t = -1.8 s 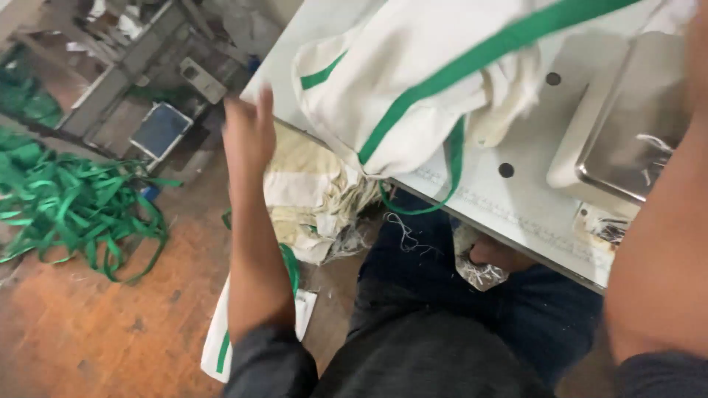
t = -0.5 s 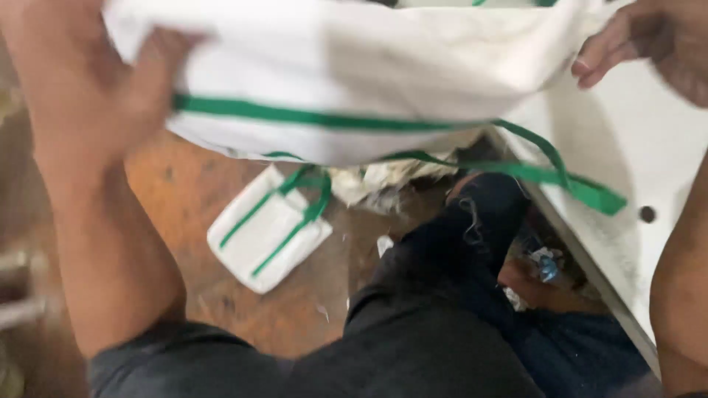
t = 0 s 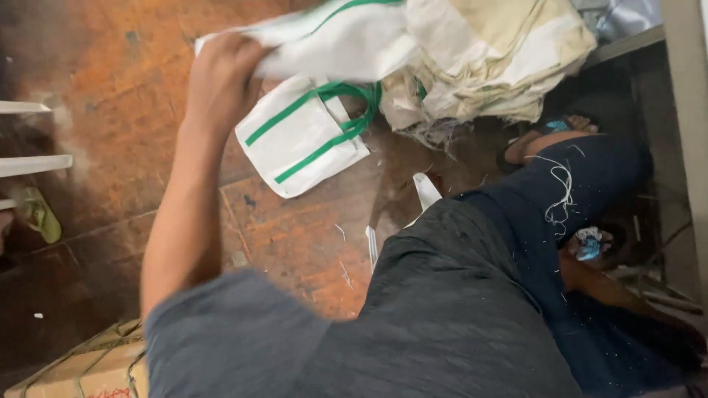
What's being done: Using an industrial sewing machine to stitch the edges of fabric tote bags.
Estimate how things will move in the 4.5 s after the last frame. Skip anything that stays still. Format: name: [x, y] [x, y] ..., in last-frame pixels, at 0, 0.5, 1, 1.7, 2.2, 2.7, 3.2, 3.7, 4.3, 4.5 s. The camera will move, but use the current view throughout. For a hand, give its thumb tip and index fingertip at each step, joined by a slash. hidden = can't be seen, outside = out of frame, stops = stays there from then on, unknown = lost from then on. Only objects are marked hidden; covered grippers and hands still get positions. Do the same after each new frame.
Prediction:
white tote bag with green straps: [326, 42] [297, 98] stops
cream and white inside-out tote bag: [492, 39] [492, 39] outside outside [705, 258] outside hidden outside outside outside
left hand: [256, 70]/[272, 51] [387, 164]/[387, 156] [470, 79]/[468, 77] [537, 197]/[558, 193] [614, 164]/[641, 162] [605, 239]/[609, 243] [659, 309]/[635, 309] [480, 260]/[443, 240] outside unknown

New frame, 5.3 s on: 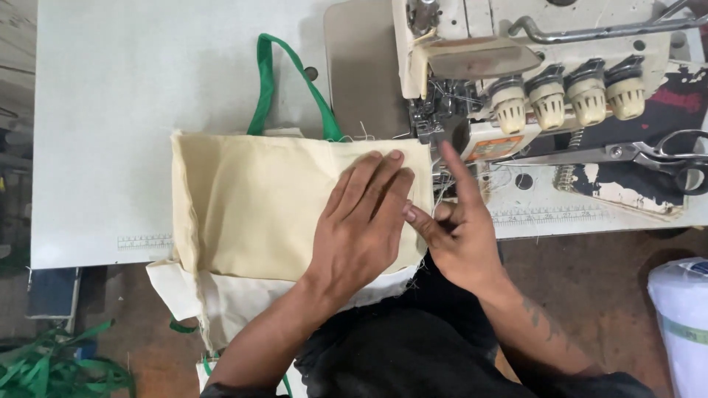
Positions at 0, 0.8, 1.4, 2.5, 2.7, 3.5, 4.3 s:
cream and white inside-out tote bag: [288, 221] [290, 225] [305, 220] [301, 175] [299, 157] [308, 129] [294, 131]
left hand: [409, 193]/[413, 170] [411, 179]/[414, 152] [403, 139]/[406, 102] [400, 67]/[406, 36] [391, 39]/[402, 11] [389, 19]/outside [392, 195]/[414, 186]
right hand: [409, 216]/[441, 151] [423, 240]/[431, 256] [422, 232]/[442, 256] [420, 216]/[436, 241] [424, 207]/[436, 234] [422, 204]/[443, 231] [425, 167]/[441, 201]

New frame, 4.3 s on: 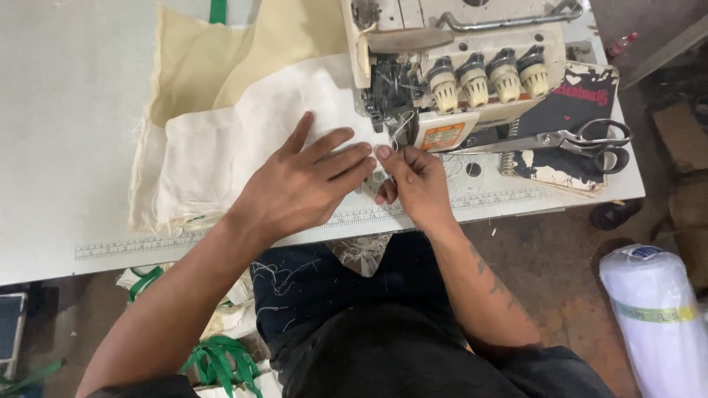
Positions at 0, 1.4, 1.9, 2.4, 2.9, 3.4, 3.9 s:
cream and white inside-out tote bag: [254, 116] [220, 133] [51, 193] [247, 297] [204, 321] [88, 314] [253, 209]
large metal scissors with black handles: [555, 138] [503, 184] [553, 146] [548, 133] stops
left hand: [349, 172]/[369, 162] [308, 139]/[314, 106] [56, 211]/[32, 203] [180, 222]/[154, 226] [138, 256]/[147, 242] outside [384, 133]/[358, 127]
right hand: [379, 148]/[396, 179] [401, 166]/[427, 149] [496, 181]/[480, 157] [296, 275]/[289, 192] [294, 256]/[285, 249] [115, 276]/[121, 272] [378, 197]/[371, 215]

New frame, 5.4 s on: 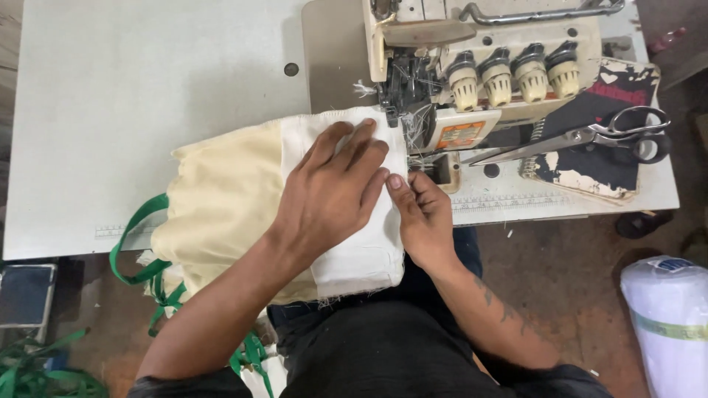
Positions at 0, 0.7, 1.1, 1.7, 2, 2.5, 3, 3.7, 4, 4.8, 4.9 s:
cream and white inside-out tote bag: [282, 210] [282, 205] [277, 201] [283, 191] [280, 184] [272, 179] [275, 156] [270, 134] [268, 126] [268, 122] [268, 120]
left hand: [385, 166]/[385, 144] [380, 152]/[383, 132] [380, 144]/[382, 125] [374, 117]/[369, 111] [371, 112]/[371, 99] [367, 88]/[364, 80] [362, 51]/[368, 38] [359, 205]/[368, 204] [372, 209]/[379, 198] [373, 187]/[379, 182] [371, 182]/[373, 184]
right hand: [401, 177]/[388, 191] [386, 174]/[377, 182] [394, 172]/[384, 188] [391, 169]/[387, 190] [385, 169]/[372, 164] [388, 180]/[381, 177] [391, 189]/[401, 211] [388, 190]/[397, 209] [390, 194]/[394, 208] [391, 188]/[389, 165] [388, 189]/[389, 165]

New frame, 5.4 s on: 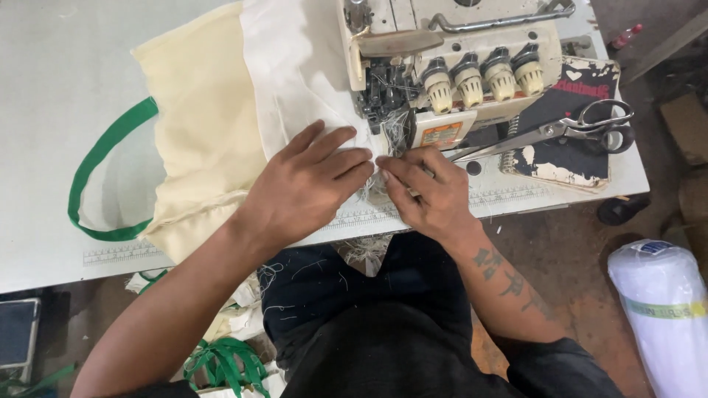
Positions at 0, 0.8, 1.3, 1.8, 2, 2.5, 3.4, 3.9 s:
cream and white inside-out tote bag: [249, 122] [226, 101] [213, 163] [227, 234] [231, 234] [172, 261] [155, 312] [102, 223]
large metal scissors with black handles: [555, 129] [563, 132] [554, 170] [490, 181] [482, 195] [527, 142] [543, 131] [543, 131]
left hand: [354, 168]/[366, 167] [326, 122]/[359, 119] [344, 201]/[313, 145] [315, 174]/[270, 116] [271, 155]/[256, 126] [72, 227]/[58, 219] [153, 281]/[131, 214] [249, 110]/[253, 93]
right hand: [388, 167]/[381, 160] [486, 171]/[502, 131] [507, 166]/[525, 161] [366, 156]/[406, 139] [386, 188]/[423, 186] [450, 181]/[457, 158] [254, 252]/[249, 240] [284, 212]/[278, 228]

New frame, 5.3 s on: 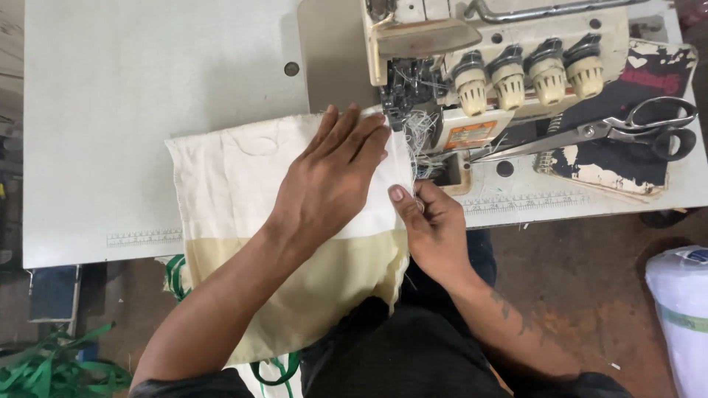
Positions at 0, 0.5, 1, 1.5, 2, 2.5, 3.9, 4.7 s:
cream and white inside-out tote bag: [288, 232] [289, 235] [299, 226] [302, 209] [294, 183] [297, 168] hidden [198, 158]
large metal scissors with black handles: [600, 130] [600, 130] [600, 130] [600, 130] [600, 130] [600, 130] [600, 130] [531, 209]
left hand: [378, 148]/[382, 135] [381, 160]/[384, 128] [379, 145]/[380, 113] [366, 94]/[360, 89] [344, 63]/[368, 50] unknown
right hand: [397, 192]/[411, 217] [402, 191]/[406, 215] [402, 188]/[406, 211] [396, 188]/[418, 217] [397, 199]/[399, 216] [400, 209]/[402, 225] [490, 174]/[508, 164] [436, 189]/[469, 160]

